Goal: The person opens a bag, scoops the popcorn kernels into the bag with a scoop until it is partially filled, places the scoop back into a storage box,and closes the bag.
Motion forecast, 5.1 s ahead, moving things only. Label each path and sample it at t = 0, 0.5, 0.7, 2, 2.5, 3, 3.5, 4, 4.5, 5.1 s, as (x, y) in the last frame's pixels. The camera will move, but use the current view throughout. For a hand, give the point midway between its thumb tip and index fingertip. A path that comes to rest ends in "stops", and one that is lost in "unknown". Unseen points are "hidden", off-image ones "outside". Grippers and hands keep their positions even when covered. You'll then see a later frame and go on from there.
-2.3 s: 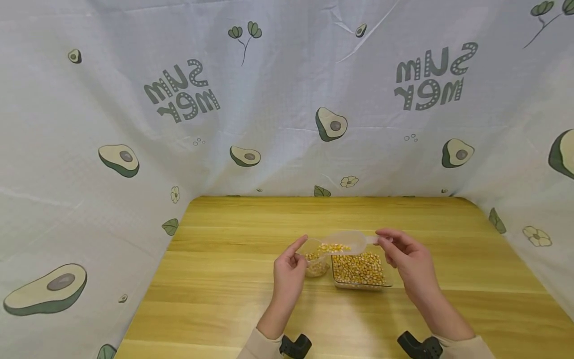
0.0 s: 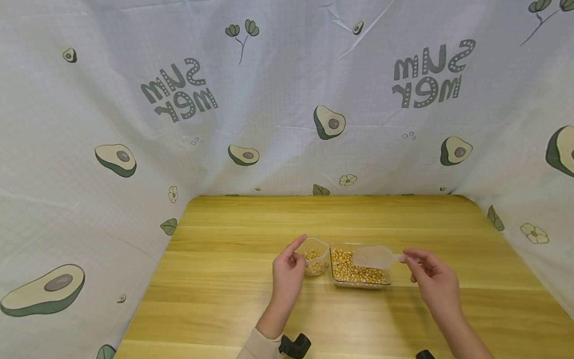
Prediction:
translucent plastic scoop: (377, 257) (377, 259) (375, 260) (364, 262) (362, 262) (362, 262) (361, 262) (363, 262) (365, 262) (368, 258)
right hand: (419, 256) (413, 258) (412, 261) (394, 267) (392, 267) (393, 267) (395, 267) (399, 267) (402, 267) (405, 264)

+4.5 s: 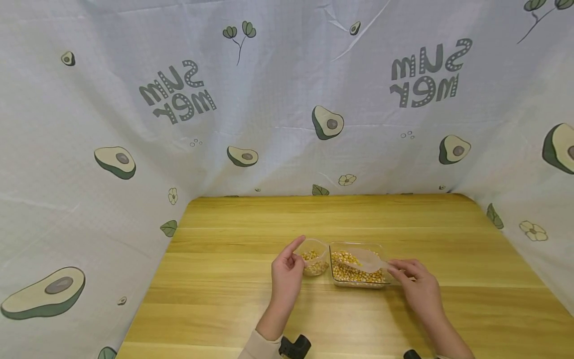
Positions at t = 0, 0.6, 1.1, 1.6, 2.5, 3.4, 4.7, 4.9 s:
translucent plastic scoop: (364, 261) (367, 258) (362, 252) (357, 249) (344, 246) (341, 246) (343, 251) (346, 251)
right hand: (401, 266) (405, 263) (399, 257) (395, 254) (380, 246) (377, 243) (381, 253) (384, 253)

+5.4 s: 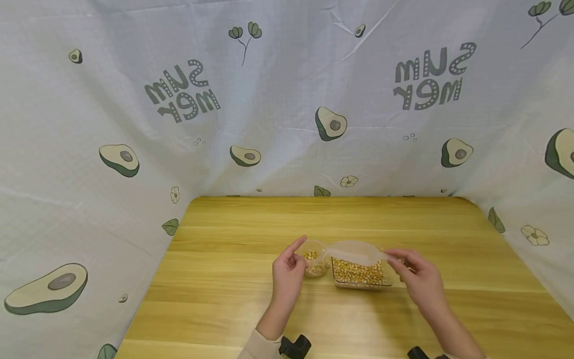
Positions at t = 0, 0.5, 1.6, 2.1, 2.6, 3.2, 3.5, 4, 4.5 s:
translucent plastic scoop: (358, 252) (372, 262) (379, 272) (373, 272) (365, 271) (362, 268) (362, 266) stops
right hand: (399, 257) (411, 265) (416, 276) (407, 275) (396, 277) (392, 275) (392, 272) stops

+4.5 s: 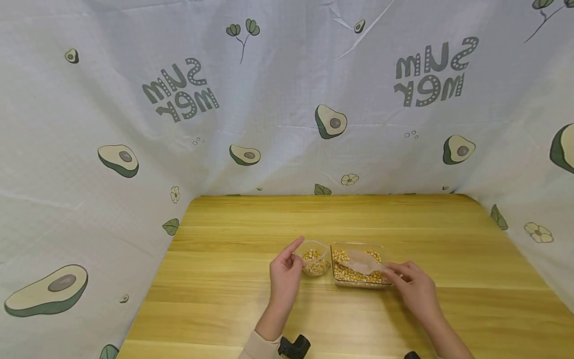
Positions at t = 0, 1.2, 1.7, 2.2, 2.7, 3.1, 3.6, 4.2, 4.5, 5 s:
translucent plastic scoop: (361, 262) (367, 259) (365, 250) (355, 247) (349, 246) (345, 245) (344, 242) (342, 244) (342, 247) (349, 249)
right hand: (395, 269) (404, 269) (404, 258) (392, 252) (386, 248) (381, 243) (378, 237) (379, 243) (380, 247) (388, 252)

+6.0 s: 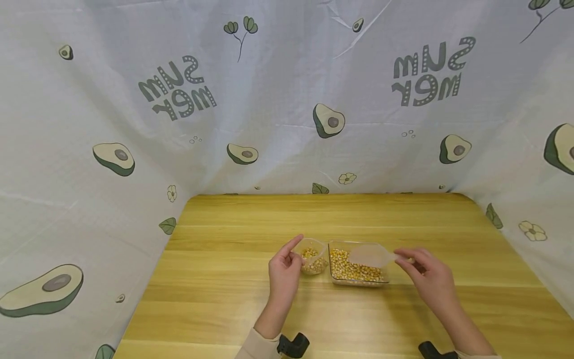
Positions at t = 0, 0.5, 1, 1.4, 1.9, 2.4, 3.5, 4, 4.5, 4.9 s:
translucent plastic scoop: (372, 256) (371, 257) (363, 258) (357, 258) (355, 258) (355, 259) (360, 258) (361, 256) (358, 252) (361, 249)
right hand: (408, 259) (403, 261) (393, 264) (388, 265) (386, 263) (388, 262) (398, 263) (398, 260) (395, 255) (400, 253)

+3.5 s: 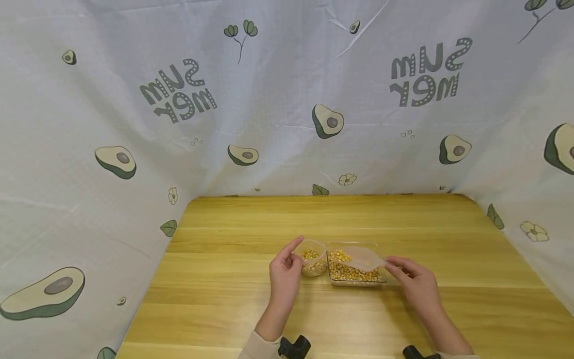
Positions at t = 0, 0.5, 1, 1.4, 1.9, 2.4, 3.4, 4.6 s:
translucent plastic scoop: (361, 258) (361, 256) (358, 252) (361, 249) (353, 247) (343, 245) (340, 244) (363, 245)
right hand: (398, 263) (398, 261) (395, 255) (400, 253) (390, 249) (380, 244) (377, 241) (405, 247)

